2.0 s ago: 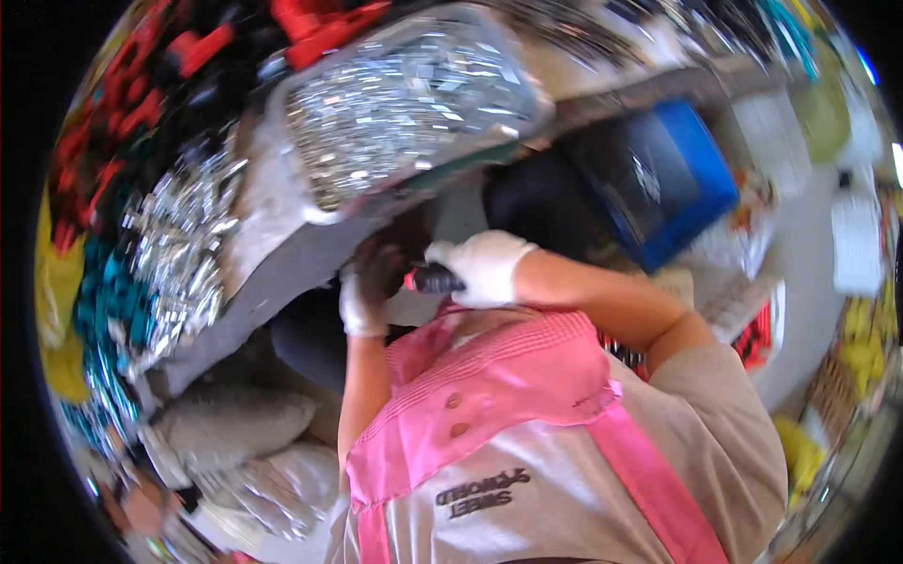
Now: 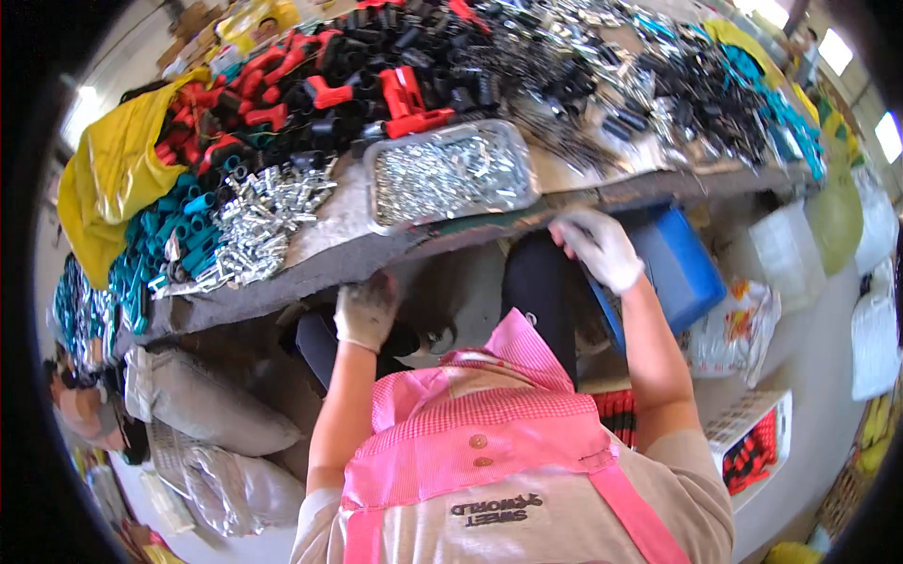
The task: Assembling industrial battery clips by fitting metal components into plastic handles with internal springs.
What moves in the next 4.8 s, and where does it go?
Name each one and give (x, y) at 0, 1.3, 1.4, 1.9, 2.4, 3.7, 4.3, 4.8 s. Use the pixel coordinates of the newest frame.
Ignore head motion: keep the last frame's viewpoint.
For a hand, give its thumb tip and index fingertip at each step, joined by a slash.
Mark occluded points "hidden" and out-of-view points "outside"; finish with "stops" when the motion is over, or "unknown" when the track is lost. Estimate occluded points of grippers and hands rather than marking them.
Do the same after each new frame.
short silver metal sleeve: hidden (355, 138) (354, 137) (351, 138) (352, 136) (344, 131) (338, 119) (316, 216)
bunch of slotted metal tubes: hidden hidden hidden (611, 84) (530, 62) (477, 118) stops
left hand: (347, 282)/(364, 267) (358, 140)/(351, 130) (357, 140)/(352, 130) (355, 141)/(348, 131) (355, 138)/(350, 129) (352, 133)/(346, 127) (344, 118)/(336, 117) (319, 213)/(309, 206)
right hand: (561, 229)/(557, 236) (645, 75)/(648, 75) (643, 68)/(649, 73) (616, 81)/(631, 82) (532, 92)/(542, 82) (598, 96)/(599, 93) (521, 81)/(538, 49) (524, 398)/(523, 397)

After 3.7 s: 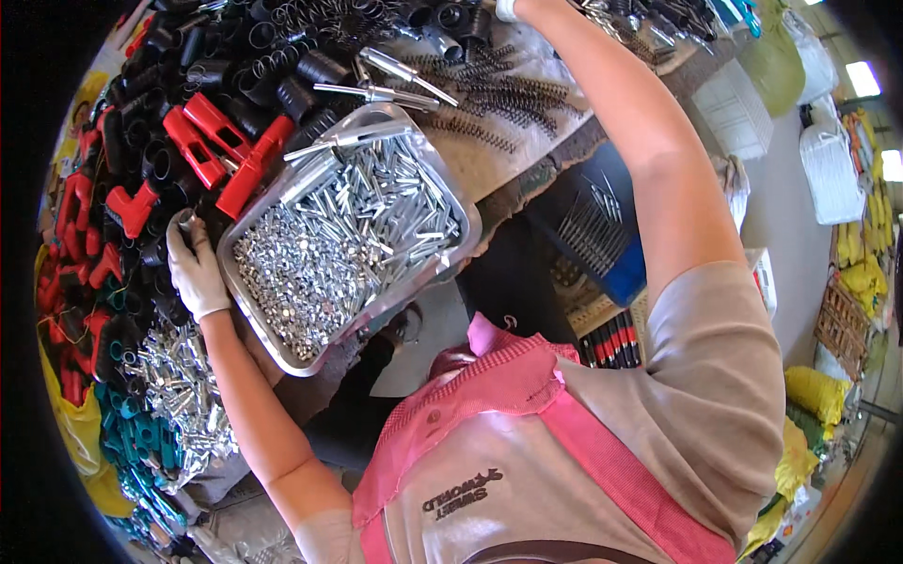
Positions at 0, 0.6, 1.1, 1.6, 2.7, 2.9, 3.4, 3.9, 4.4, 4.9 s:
short silver metal sleeve: (186, 224) (167, 234) (232, 381) (242, 413) (295, 392) (316, 393) (356, 398) (420, 428) (440, 425) (433, 396)
bunch of slotted metal tubes: hidden (370, 85) (361, 115) stops
long slotted metal tube: hidden hidden hidden hidden hidden (329, 129) (394, 371) (355, 406) (436, 368) (430, 347)
left hand: (196, 221)/(185, 213) (172, 232)/(164, 228) (233, 386)/(216, 370) (248, 412)/(221, 402) (290, 401)/(273, 369) (306, 406)/(294, 365) (327, 417)/(328, 395) (374, 405)/(384, 382) (428, 396)/(444, 382) (424, 370)/(430, 355)
right hand: (503, 0)/outside (395, 49)/outside (514, 343)/(512, 341) (490, 301)/(491, 299) (377, 137)/(375, 116) (357, 149)/(349, 123) (385, 390)/(366, 367) (435, 428)/(398, 380) (450, 342)/(432, 322) (577, 213)/(578, 209)

